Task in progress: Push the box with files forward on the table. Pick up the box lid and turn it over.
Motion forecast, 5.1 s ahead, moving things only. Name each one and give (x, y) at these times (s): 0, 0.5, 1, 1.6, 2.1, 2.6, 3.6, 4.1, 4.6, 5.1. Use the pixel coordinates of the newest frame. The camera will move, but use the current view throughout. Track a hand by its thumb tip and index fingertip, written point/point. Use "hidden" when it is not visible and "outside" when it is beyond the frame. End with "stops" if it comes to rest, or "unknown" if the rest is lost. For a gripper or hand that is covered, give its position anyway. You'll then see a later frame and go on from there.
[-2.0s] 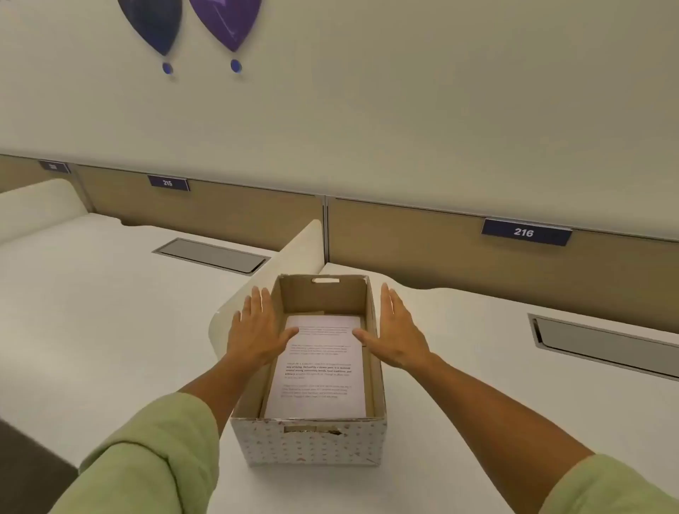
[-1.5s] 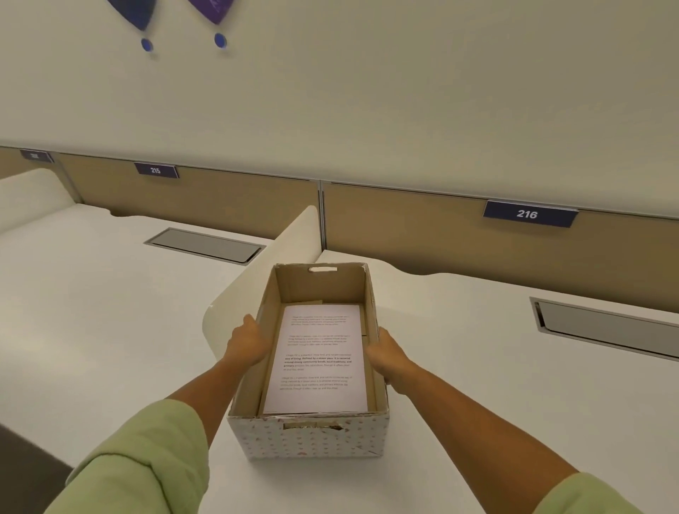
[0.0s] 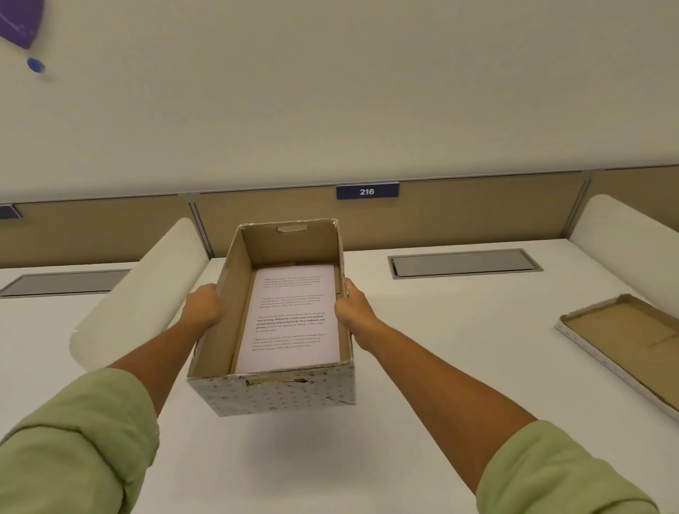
heart-patterned cardboard box with papers: (283, 320) (374, 343) (425, 368) (430, 384) (416, 371) stops
heart-patterned box lid: (631, 344) (631, 344) (631, 344) (631, 344) (631, 344) (631, 344) (631, 344) outside outside outside
left hand: (220, 301)/(218, 297) (315, 320)/(309, 315) (369, 346)/(361, 339) (381, 363)/(370, 352) (443, 334)/(415, 296) (549, 326)/(521, 284) outside/(664, 336) outside/(643, 354) (656, 401)/(640, 363) (631, 391)/(640, 346)
right hand: (338, 306)/(339, 279) (441, 324)/(432, 303) (496, 347)/(489, 327) (501, 365)/(499, 341) (518, 334)/(522, 323) (614, 332)/(621, 323) outside outside outside outside

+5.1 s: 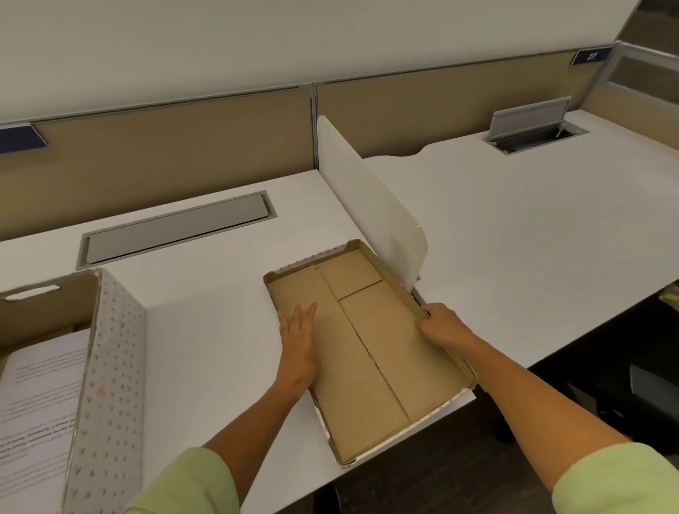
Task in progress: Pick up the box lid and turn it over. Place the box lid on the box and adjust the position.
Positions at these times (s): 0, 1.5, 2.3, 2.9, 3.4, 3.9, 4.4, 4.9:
heart-patterned box lid: (366, 348) (297, 351) (104, 361) outside outside outside outside outside
left hand: (301, 352)/(311, 303) (325, 311)/(295, 292) outside outside outside outside outside outside
right hand: (421, 322)/(415, 326) (258, 365)/(310, 321) (231, 281)/(277, 261) outside outside/(36, 332) (20, 394)/(89, 343) (25, 390)/(89, 344) (5, 405)/(89, 340)

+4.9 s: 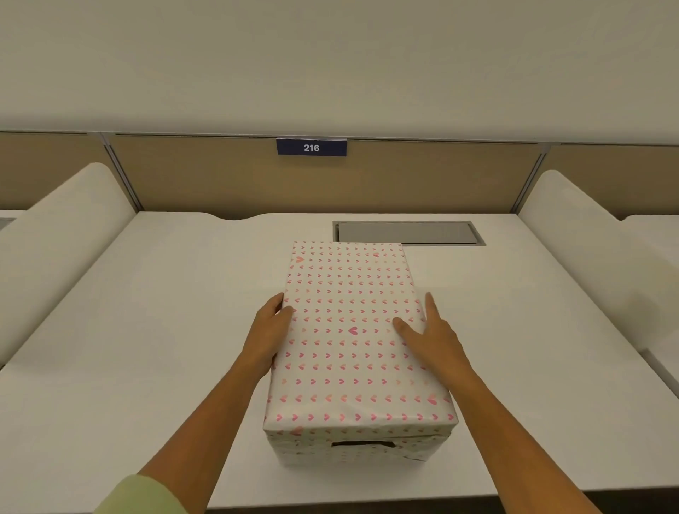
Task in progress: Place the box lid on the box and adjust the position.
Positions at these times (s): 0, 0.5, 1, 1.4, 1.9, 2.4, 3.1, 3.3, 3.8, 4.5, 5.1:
heart-patterned cardboard box with papers: (358, 447) (358, 447) (358, 447) (358, 447) (358, 447) (358, 447) (360, 366) (361, 360) (316, 325) (139, 261) (76, 232)
heart-patterned box lid: (353, 332) (353, 334) (353, 337) (353, 338) (354, 343) (353, 342) (347, 343) (345, 335) (300, 293) (173, 233) (111, 219)
left hand: (289, 304)/(293, 295) (291, 355)/(287, 347) (309, 324)/(286, 302) (328, 288)/(311, 265) (325, 293)/(313, 269) (311, 290)/(289, 287) (302, 311)/(303, 330) (300, 305)/(298, 325) (249, 259)/(246, 282) (114, 198)/(123, 221) (60, 187)/(62, 206)
right hand: (393, 319)/(427, 295) (413, 368)/(424, 363) (394, 339)/(421, 312) (353, 293)/(384, 262) (351, 300)/(384, 267) (369, 292)/(392, 262) (394, 327)/(396, 327) (394, 320)/(405, 326) (353, 278)/(365, 286) (219, 222)/(240, 233) (151, 209)/(178, 221)

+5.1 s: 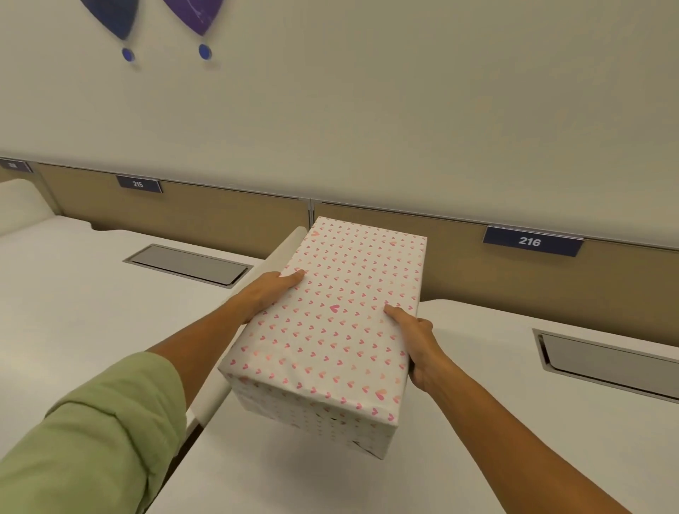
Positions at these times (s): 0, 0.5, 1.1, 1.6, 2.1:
heart-patterned cardboard box with papers: (334, 344) (316, 317) (313, 324) stops
heart-patterned box lid: (335, 309) (318, 297) (314, 306) (313, 305) (317, 301)
left hand: (303, 270)/(292, 285) (292, 268)/(286, 282) (293, 281)/(279, 293) (292, 281)/(272, 290) (293, 303)/(276, 288)
right hand: (381, 310)/(394, 320) (355, 294)/(369, 306) (348, 302)/(362, 314) (348, 302)/(363, 313) (354, 307)/(376, 303)

